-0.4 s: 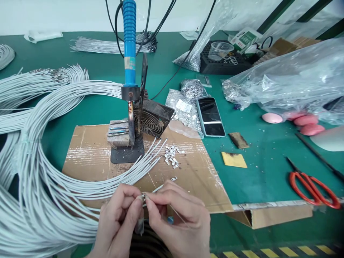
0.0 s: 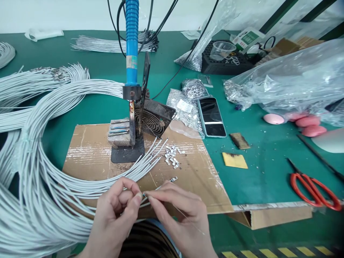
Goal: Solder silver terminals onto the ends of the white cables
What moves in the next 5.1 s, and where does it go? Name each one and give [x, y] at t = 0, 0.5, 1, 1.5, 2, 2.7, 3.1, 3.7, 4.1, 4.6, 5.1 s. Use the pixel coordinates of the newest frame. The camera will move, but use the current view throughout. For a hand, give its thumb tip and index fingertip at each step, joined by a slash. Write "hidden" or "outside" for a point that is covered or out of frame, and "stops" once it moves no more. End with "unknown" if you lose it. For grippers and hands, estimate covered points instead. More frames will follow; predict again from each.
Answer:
white cable: [129, 206] [126, 209] [125, 211] [128, 211] [128, 190] [124, 181] [125, 183] [126, 182] [126, 183] [126, 178] [122, 171]
small silver terminal: hidden hidden hidden hidden hidden [178, 163] [148, 172] [144, 173] [144, 174] [146, 171] [140, 161]
thin solder wire: [185, 216] [185, 215] [190, 214] [202, 215] [215, 216] [207, 189] [181, 181] [175, 186] [175, 186] [164, 167] [158, 170]
left hand: [150, 186]/[137, 199] [151, 189]/[138, 203] [151, 189]/[139, 203] [152, 192]/[140, 204] [141, 178]/[140, 184] [139, 170]/[137, 174] [142, 175]/[138, 178] [144, 176]/[138, 180] [144, 177]/[138, 180] [141, 171]/[137, 176] [135, 163]/[133, 168]
right hand: [149, 196]/[140, 197] [147, 196]/[140, 197] [155, 194]/[150, 202] [170, 188]/[174, 209] [187, 180]/[163, 208] [179, 163]/[181, 165] [150, 168]/[148, 169] [146, 170]/[141, 170] [145, 172]/[140, 171] [167, 164]/[153, 159] [163, 163]/[161, 178]

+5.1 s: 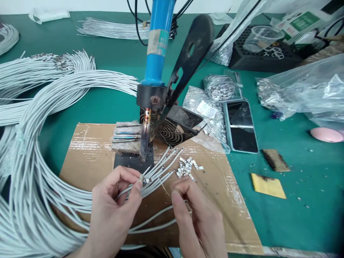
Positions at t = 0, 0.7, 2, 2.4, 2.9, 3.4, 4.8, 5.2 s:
white cable: [125, 191] [121, 185] [122, 183] [122, 184] [122, 183] [122, 179] stops
small silver terminal: [147, 180] [143, 172] [144, 168] [144, 168] [144, 167] stops
thin solder wire: [171, 196] [176, 200] [174, 201] [176, 204] [175, 203] [178, 200] stops
left hand: [142, 181]/[139, 188] [138, 173]/[136, 180] [137, 172]/[138, 178] [136, 172]/[137, 180] [137, 171]/[137, 179] [138, 169]/[136, 173] [138, 166]/[136, 171] [136, 166]/[136, 172]
right hand: [178, 187]/[175, 207] [160, 181]/[161, 196] [155, 179]/[158, 194] [155, 178]/[159, 194] [155, 177]/[159, 193] [155, 173]/[159, 188] stops

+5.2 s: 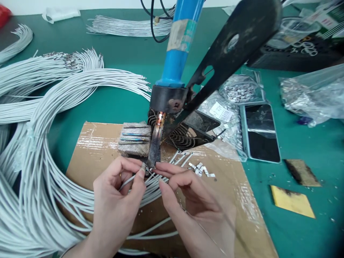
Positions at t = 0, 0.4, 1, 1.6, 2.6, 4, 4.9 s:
right hand: [162, 179]/[166, 196] [162, 179]/[166, 196] [162, 179]/[166, 197] [162, 178]/[166, 197] [161, 178]/[164, 194] [160, 179]/[164, 194] [160, 179]/[160, 191]

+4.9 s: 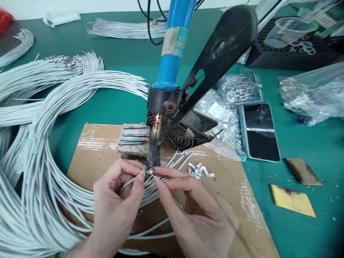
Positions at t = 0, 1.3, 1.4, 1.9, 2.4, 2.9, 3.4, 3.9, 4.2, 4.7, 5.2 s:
white cable: [127, 184] [128, 197] [131, 204] [135, 224] [134, 223] [130, 210] [125, 190] [128, 178] stops
small silver terminal: [150, 172] [151, 182] [153, 188] [157, 203] [157, 204] [153, 197] [147, 179] [150, 171] stops
thin solder wire: [185, 214] [190, 221] [187, 223] [197, 235] [197, 235] [187, 229] [190, 216] [187, 213] [186, 213] [187, 214] [188, 215]
left hand: [142, 172]/[143, 179] [145, 182]/[144, 190] [149, 189]/[146, 196] [160, 213]/[148, 214] [156, 212]/[146, 210] [146, 196]/[141, 201] [142, 179]/[138, 185] [143, 169]/[140, 176] [142, 164]/[139, 173] [148, 163]/[140, 175] [150, 163]/[141, 174]
right hand: [159, 179]/[159, 191] [165, 176]/[160, 182] [159, 180]/[157, 194] [160, 188]/[160, 208] [160, 191]/[161, 210] [163, 189]/[157, 199] [175, 186]/[171, 206] [166, 181]/[166, 197] stops

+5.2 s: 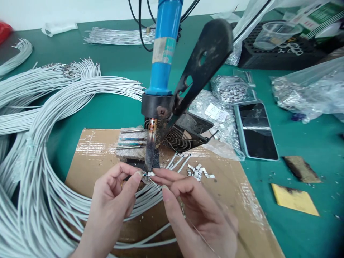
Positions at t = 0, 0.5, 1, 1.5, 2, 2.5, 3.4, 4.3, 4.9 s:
white cable: [128, 183] [128, 183] [128, 183] [128, 184] [128, 183] [127, 183] [128, 184] [135, 215] [136, 223]
small silver terminal: [151, 173] [150, 174] [151, 174] [151, 174] [151, 174] [151, 174] [150, 173] [154, 199] [155, 205]
thin solder wire: [188, 220] [188, 221] [189, 222] [189, 221] [189, 221] [190, 222] [189, 222] [194, 242] [197, 246]
left hand: [148, 167]/[140, 178] [150, 168]/[140, 178] [150, 169]/[140, 179] [151, 169]/[141, 179] [145, 169]/[140, 178] [142, 170]/[139, 178] [143, 168]/[138, 178] [154, 202]/[144, 210] [159, 212]/[147, 219]
right hand: [166, 185]/[167, 203] [165, 185]/[166, 203] [166, 186]/[166, 203] [163, 185]/[165, 200] [163, 184]/[165, 200] [163, 185]/[164, 200] [163, 184]/[163, 202] [160, 189]/[158, 207] [161, 193]/[159, 213]

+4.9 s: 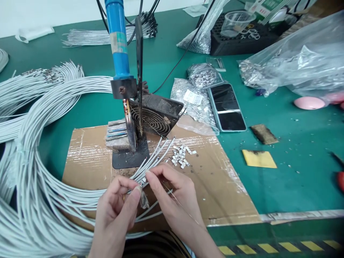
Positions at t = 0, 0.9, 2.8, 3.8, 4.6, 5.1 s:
thin solder wire: [178, 203] [181, 203] outside [173, 185] hidden hidden
yellow sponge pad: [259, 158] [259, 158] [255, 156] [144, 163] [245, 158] [245, 158]
right hand: [148, 170]/[148, 187] [148, 170]/[149, 186] [262, 154]/[280, 155] [144, 161]/[144, 161] unknown

